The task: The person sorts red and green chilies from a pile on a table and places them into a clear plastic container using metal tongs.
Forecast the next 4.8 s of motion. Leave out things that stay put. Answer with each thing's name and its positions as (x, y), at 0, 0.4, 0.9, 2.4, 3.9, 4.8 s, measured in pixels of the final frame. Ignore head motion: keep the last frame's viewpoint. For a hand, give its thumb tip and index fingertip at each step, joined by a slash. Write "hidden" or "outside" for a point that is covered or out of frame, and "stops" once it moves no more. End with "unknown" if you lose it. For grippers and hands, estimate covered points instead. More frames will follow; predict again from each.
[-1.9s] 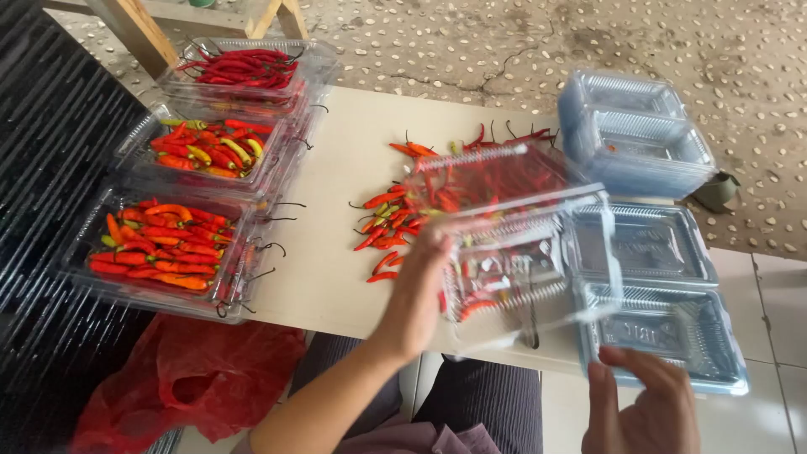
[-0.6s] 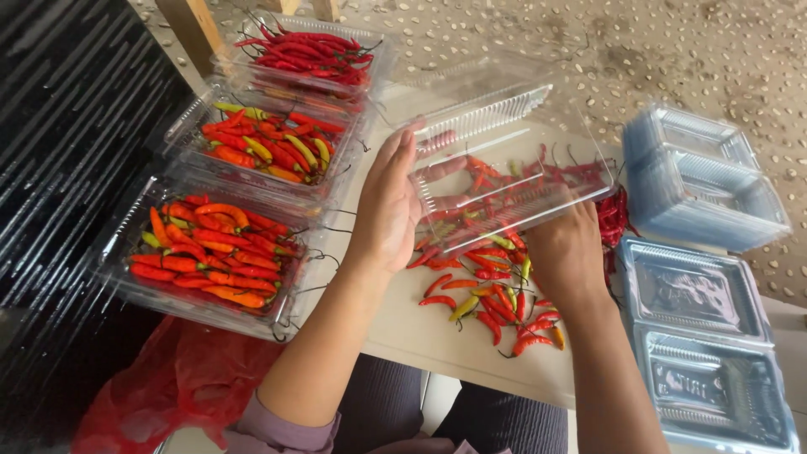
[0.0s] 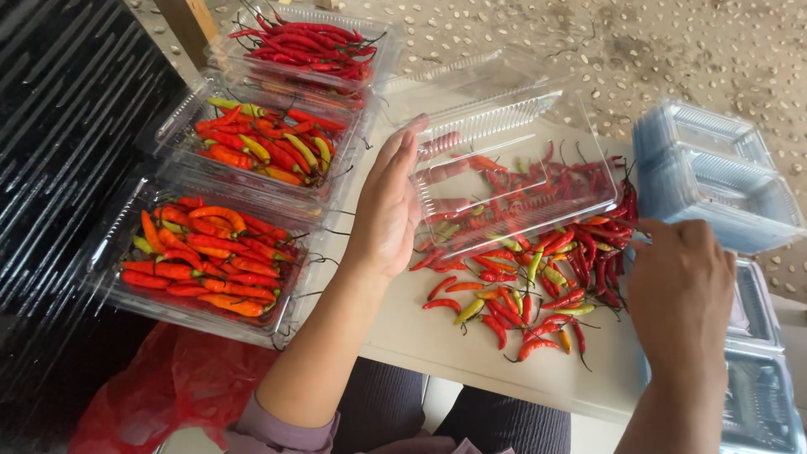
clear plastic clamshell container: (504, 158) (513, 163) (517, 162) (514, 170) (520, 194) (521, 199)
metal tongs: hidden hidden hidden (533, 342) (605, 307) (504, 325)
left hand: (409, 139)/(427, 114) (420, 136)/(438, 116) (422, 136)/(439, 118) (428, 142)/(442, 126) (442, 165)/(455, 148) (445, 166)/(458, 151)
right hand: (653, 254)/(644, 222) (486, 262)/(470, 263) (547, 258)/(549, 238) (550, 358)/(548, 342) (604, 311)/(615, 296) (516, 336)/(517, 326)

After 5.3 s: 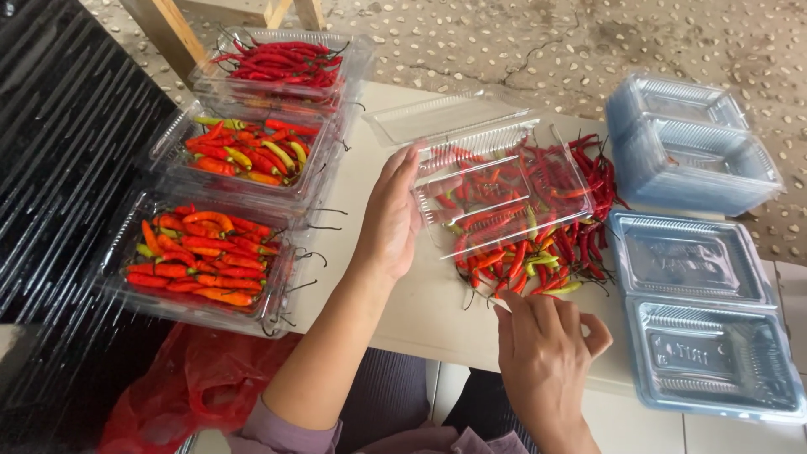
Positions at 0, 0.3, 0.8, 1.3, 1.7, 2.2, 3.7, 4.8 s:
metal tongs: (494, 299) (512, 291) (615, 258) (656, 257) (599, 296) (576, 302) (487, 256) (607, 256)
small yellow-orange chili: (552, 316) (552, 316) (552, 316) (552, 316) (535, 294) (528, 289) (431, 253) (438, 253)
left hand: (414, 152)/(430, 140) (409, 153)/(425, 140) (404, 153)/(419, 139) (404, 153)/(419, 140) (408, 151)/(424, 141) (419, 155)/(435, 142) (418, 183)/(444, 159) (415, 180)/(443, 156)
right hand: (504, 306)/(507, 304) (520, 298)/(525, 289) (638, 271)/(635, 262) (673, 275)/(680, 258) (609, 314)/(607, 293) (592, 317)/(592, 300) (517, 262)/(508, 253) (631, 270)/(635, 255)

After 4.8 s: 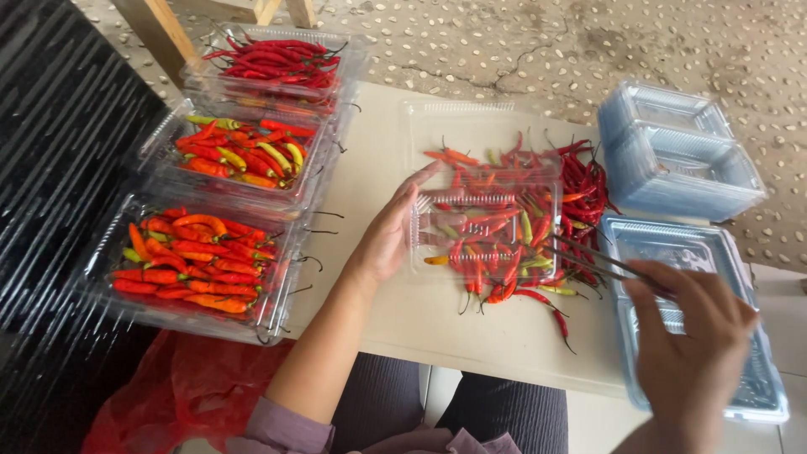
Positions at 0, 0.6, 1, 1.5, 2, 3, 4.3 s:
clear plastic clamshell container: (484, 197) (477, 192) (475, 191) (473, 191) (472, 190) (480, 193) (460, 180)
metal tongs: (605, 265) (608, 336) (605, 331) (605, 286) (622, 285) (498, 256) (553, 284)
small yellow-orange chili: (436, 260) (432, 255) (432, 255) (431, 255) (430, 254) (437, 262) (425, 246)
plump pale green chili: hidden hidden hidden hidden (570, 255) (438, 252) (429, 235)
left hand: (415, 186)/(442, 162) (411, 182)/(434, 159) (409, 181)/(432, 158) (406, 183)/(429, 158) (404, 181)/(427, 157) (417, 188)/(443, 166) (390, 173)/(414, 152)
right hand: (629, 279)/(634, 264) (631, 345)/(625, 333) (630, 340)/(624, 328) (616, 300)/(617, 288) (646, 298)/(648, 287) (523, 261)/(520, 255) (571, 292)/(570, 289)

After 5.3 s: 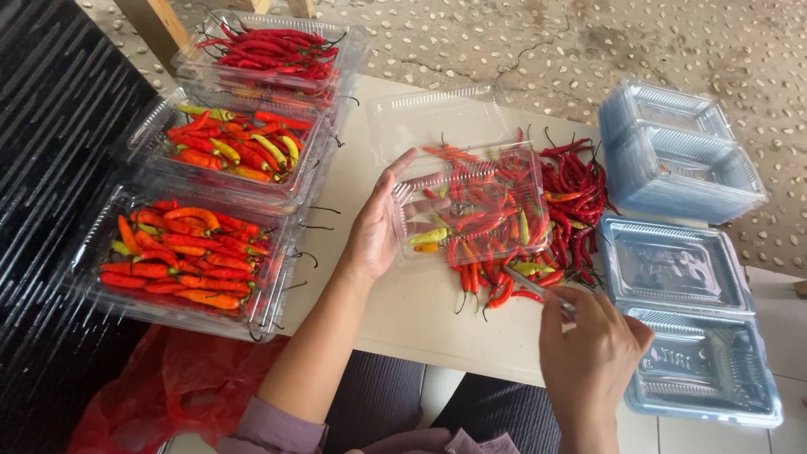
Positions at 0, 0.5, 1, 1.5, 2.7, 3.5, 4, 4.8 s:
metal tongs: (537, 289) (645, 277) (473, 245) (509, 251) (594, 288) (559, 229) (497, 215) (473, 214)
bright red chili: hidden (585, 235) (425, 233) (431, 237) (425, 229) (424, 229) (421, 232) (427, 236)
orange-red chili: hidden hidden hidden hidden hidden (481, 227) (429, 219) (431, 226)
small green chili: hidden hidden hidden hidden hidden (494, 208) (444, 205) (435, 213)
left hand: (391, 173)/(416, 150) (394, 172)/(422, 150) (405, 177)/(435, 159) (404, 178)/(433, 157) (393, 173)/(418, 151) (393, 171)/(420, 152) (396, 169)/(426, 153) (403, 174)/(432, 157)
right hand: (555, 297)/(552, 297) (665, 289)/(674, 281) (492, 251)/(487, 249) (531, 250)/(533, 242) (625, 300)/(622, 292) (586, 245)/(590, 229) (523, 225)/(527, 214) (495, 221)/(490, 215)

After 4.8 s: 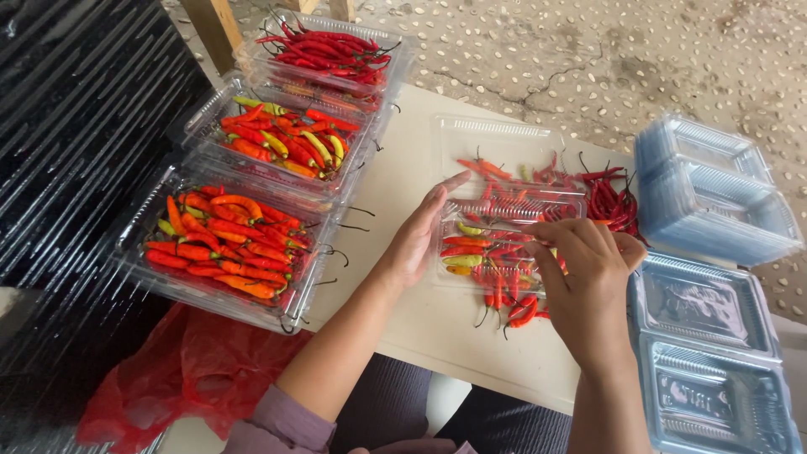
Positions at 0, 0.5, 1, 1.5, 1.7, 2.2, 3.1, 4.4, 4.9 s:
metal tongs: (511, 235) (552, 235) (623, 312) (609, 314) (612, 321) (649, 336) (582, 288) (594, 314) (569, 313)
small green chili: (469, 228) (460, 232) (456, 227) (455, 228) (455, 227) (458, 228) (462, 235) (453, 225) (452, 226)
long pale green chili: (564, 297) (564, 297) (564, 297) (564, 297) (566, 305) (588, 311) (526, 267) (514, 250) (514, 252)
left hand: (444, 188)/(471, 173) (439, 188)/(465, 172) (430, 185)/(455, 166) (430, 185)/(455, 167) (430, 184)/(454, 167) (432, 184)/(458, 168) (442, 191)/(471, 176) (424, 181)/(452, 165) (424, 183)/(451, 166)
right hand: (532, 244)/(528, 237) (582, 256)/(584, 241) (646, 333)/(644, 317) (620, 325)/(617, 315) (631, 331)/(628, 320) (695, 355)/(692, 339) (616, 306)/(615, 294) (614, 326)/(606, 314) (595, 321)/(589, 321)

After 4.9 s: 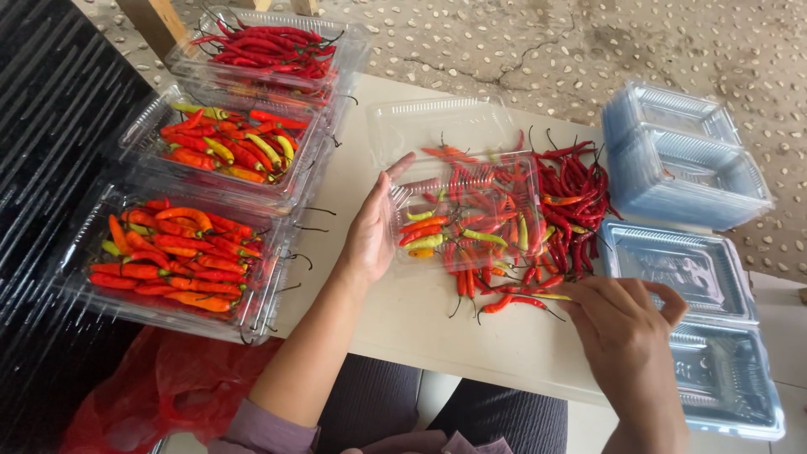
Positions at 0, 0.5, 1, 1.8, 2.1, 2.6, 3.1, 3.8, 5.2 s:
metal tongs: (542, 293) (598, 295) (527, 265) (591, 299) (542, 309) (547, 304) (568, 266) (548, 251) (599, 293)
curved orange-red chili: (497, 304) (497, 304) (497, 304) (497, 304) (497, 304) (500, 302) (482, 251) (489, 237) (482, 217)
right hand: (568, 298)/(562, 298) (624, 304)/(620, 297) (555, 268)/(546, 268) (605, 312)/(606, 299) (571, 317)/(562, 312) (576, 313)/(564, 307) (591, 277)/(591, 267) (574, 259)/(573, 253) (630, 303)/(631, 298)

